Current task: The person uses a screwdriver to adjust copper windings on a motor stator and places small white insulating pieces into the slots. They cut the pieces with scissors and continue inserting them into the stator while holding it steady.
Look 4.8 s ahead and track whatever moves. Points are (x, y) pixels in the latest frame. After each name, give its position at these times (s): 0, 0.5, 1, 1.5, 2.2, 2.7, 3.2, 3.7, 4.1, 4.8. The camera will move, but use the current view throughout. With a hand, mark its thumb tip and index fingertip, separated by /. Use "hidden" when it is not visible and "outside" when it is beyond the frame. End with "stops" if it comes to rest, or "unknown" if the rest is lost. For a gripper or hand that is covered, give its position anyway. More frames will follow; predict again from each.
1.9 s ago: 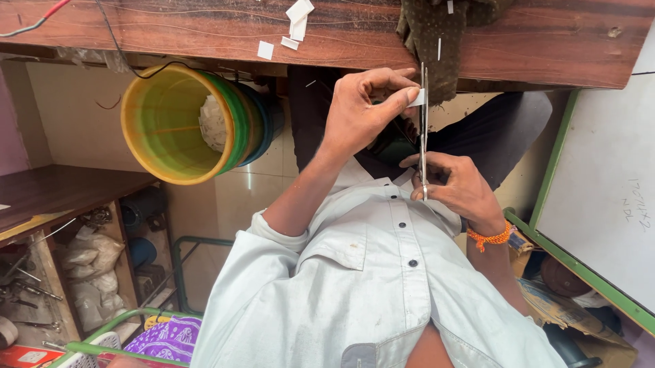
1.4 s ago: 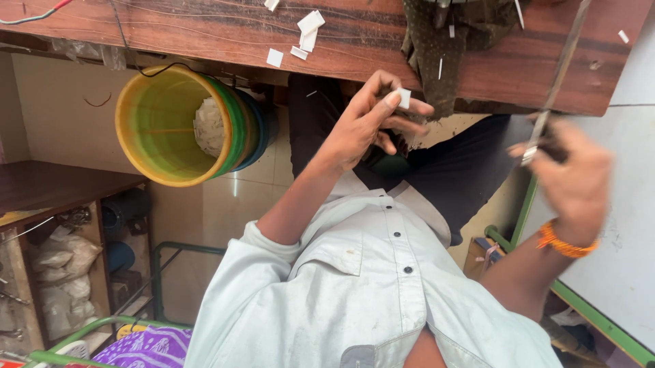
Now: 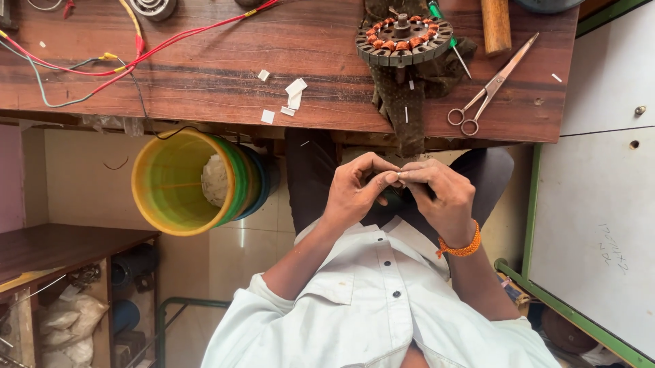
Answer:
green-handled screwdriver: (446, 33) (446, 33) (446, 33) (446, 33) (446, 33) (446, 33) (522, 20) (502, 52) (485, 61) (476, 49)
motor stator with copper windings: (403, 40) (403, 40) (403, 40) (403, 40) (403, 40) (403, 40) (401, 30) (409, 28) (410, 28) (407, 32)
small white insulating piece: (398, 177) (396, 165) (421, 159) (405, 172) (398, 170) (363, 97) hidden hidden hidden hidden
left hand: (394, 173)/(396, 172) (395, 164)/(392, 159) (410, 165)/(410, 153) (401, 170)/(401, 162) (394, 170)/(391, 162) (363, 101)/(356, 89) (400, 75)/(399, 37) (411, 75)/(419, 35) (418, 73)/(422, 18) (422, 70)/(429, 41)
right hand: (402, 176)/(406, 173) (400, 164)/(400, 159) (424, 156)/(433, 147) (403, 163)/(412, 164) (397, 166)/(404, 158) (464, 59)/(468, 61) (494, 46)/(511, 24) (487, 56)/(525, 40) (464, 67)/(499, 54) (450, 52)/(484, 37)

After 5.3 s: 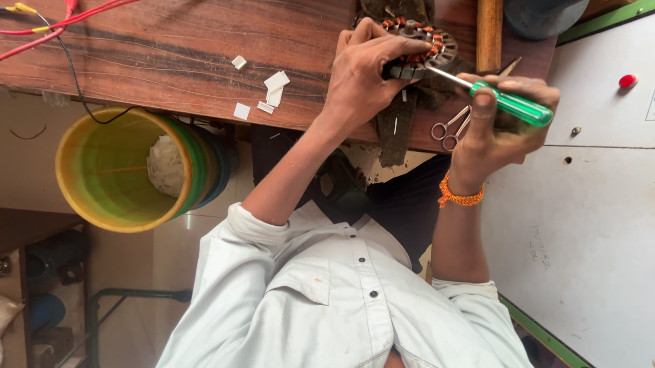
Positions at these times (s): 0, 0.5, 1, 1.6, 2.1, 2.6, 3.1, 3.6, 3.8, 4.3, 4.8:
green-handled screwdriver: (491, 96) (480, 86) (466, 102) (473, 81) (493, 75) (486, 76) (461, 69) (462, 77) (519, 96) (580, 113) (503, 101)
motor stator with copper windings: (418, 50) (419, 50) (419, 51) (421, 50) (428, 48) (413, 49) (406, 50) (405, 46) (416, 47) (402, 43) (387, 17)
left hand: (418, 74)/(426, 44) (422, 71)/(431, 42) (417, 71)/(430, 46) (427, 76)/(425, 45) (414, 79)/(435, 45) (385, 80)/(413, 48) (386, 72)/(418, 46) (388, 66)/(420, 42) (390, 71)/(428, 43) (406, 5)/(441, 1) outside
right hand: (480, 90)/(502, 83) (457, 82)/(487, 75) (448, 98)/(477, 93) (452, 70)/(470, 60) (489, 65)/(501, 55) (472, 71)/(486, 62) (436, 58)/(453, 52) (444, 67)/(454, 56) (523, 90)/(522, 82) (596, 110)/(579, 107) (516, 96)/(507, 90)

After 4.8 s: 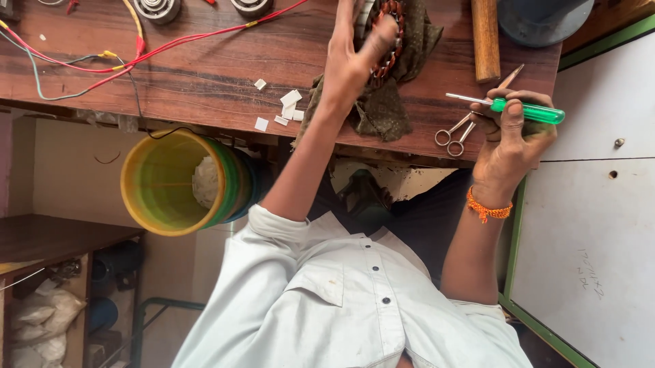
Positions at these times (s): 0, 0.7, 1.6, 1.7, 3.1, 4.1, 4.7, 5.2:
green-handled screwdriver: (508, 106) (521, 114) (444, 87) (444, 87) (444, 87) (444, 87) (563, 69) (502, 82)
motor stator with copper windings: (381, 36) (408, 39) (413, 73) (408, 74) (380, 77) (408, 76) (431, 81) (444, 85)
left hand: (402, 15)/outside (394, 41)/outside (402, 81)/(428, 21) (405, 83)/(412, 24) (382, 89)/(383, 65) (406, 90)/(398, 56) (427, 93)/(427, 52) (439, 95)/(439, 60)
right hand: (517, 99)/(510, 96) (533, 98)/(529, 88) (421, 90)/(421, 69) (428, 90)/(421, 73) (403, 88)/(400, 84) (481, 79)/(487, 56) (537, 90)/(642, 28) (506, 82)/(606, 49)

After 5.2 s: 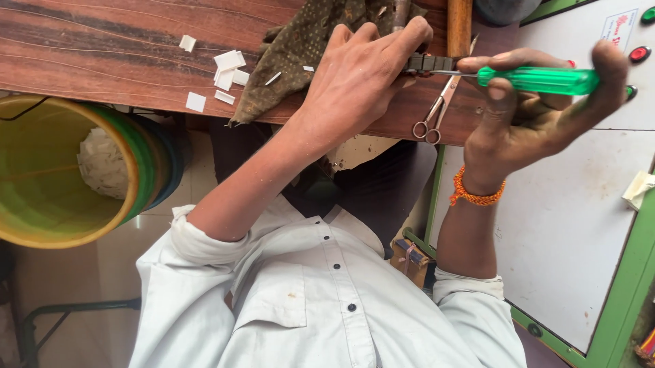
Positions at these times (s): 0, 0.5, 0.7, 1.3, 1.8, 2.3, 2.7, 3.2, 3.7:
green-handled screwdriver: (512, 79) (515, 74) (490, 73) (518, 64) (483, 63) (476, 86) (486, 81) outside outside
motor stator with copper windings: (422, 63) (420, 64) (415, 61) (417, 55) (408, 50) (400, 55) (395, 57) (374, 49) (366, 55)
left hand: (413, 73)/(421, 34) (414, 72)/(424, 34) (412, 75)/(423, 34) (403, 69)/(420, 28) (399, 67)/(416, 26) (395, 71)/outside (390, 74)/(410, 34) (370, 73)/(391, 25) (361, 78)/(378, 31)
right hand: (499, 73)/(612, 53) (490, 67)/(575, 48) (471, 69)/(556, 51) (501, 64)/(600, 49) (465, 62)/(550, 39) (457, 82)/(539, 77) (479, 74)/(570, 63) (429, 25)/outside (388, 69)/(384, 34)

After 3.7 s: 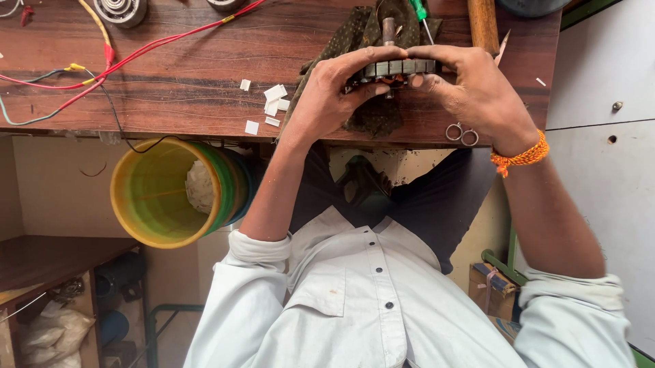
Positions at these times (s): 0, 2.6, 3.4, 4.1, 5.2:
motor stator with copper windings: (394, 71) (388, 35) stops
small white insulating piece: (283, 105) (283, 105) (283, 105) (283, 105) (304, 85)
left hand: (388, 91)/(396, 48) (258, 128)/(243, 106) (374, 146)/(363, 122) (294, 97)/(274, 92) (308, 83)/(302, 69)

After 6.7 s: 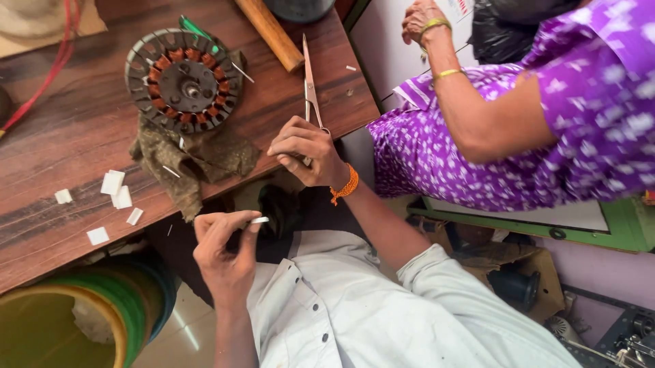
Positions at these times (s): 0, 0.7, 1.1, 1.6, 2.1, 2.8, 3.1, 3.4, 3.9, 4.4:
motor stator with copper windings: (185, 82) (185, 82) (185, 82) (185, 82) (185, 82) (185, 82) (195, 73) (225, 102) (232, 107) (233, 96)
small white insulating piece: (260, 220) (289, 219) (338, 195) (343, 201) (339, 226) (335, 174) (325, 157) (315, 140) (250, 126) (259, 115)
left hand: (258, 225)/(253, 217) (271, 235)/(255, 225) (161, 343)/(154, 341) (303, 277)/(302, 266) (345, 238)/(339, 224) (276, 164)/(256, 152) (196, 57)/(146, 23) (224, 114)/(201, 77) (228, 121)/(217, 96) (220, 112)/(213, 86)
right hand: (276, 158)/(275, 152) (289, 209)/(291, 206) (335, 191)/(335, 187) (342, 199)/(344, 194) (338, 217)/(339, 214) (339, 170)/(334, 170) (332, 154)/(331, 150) (309, 131)/(317, 131) (250, 115)/(261, 120) (259, 107)/(263, 106)

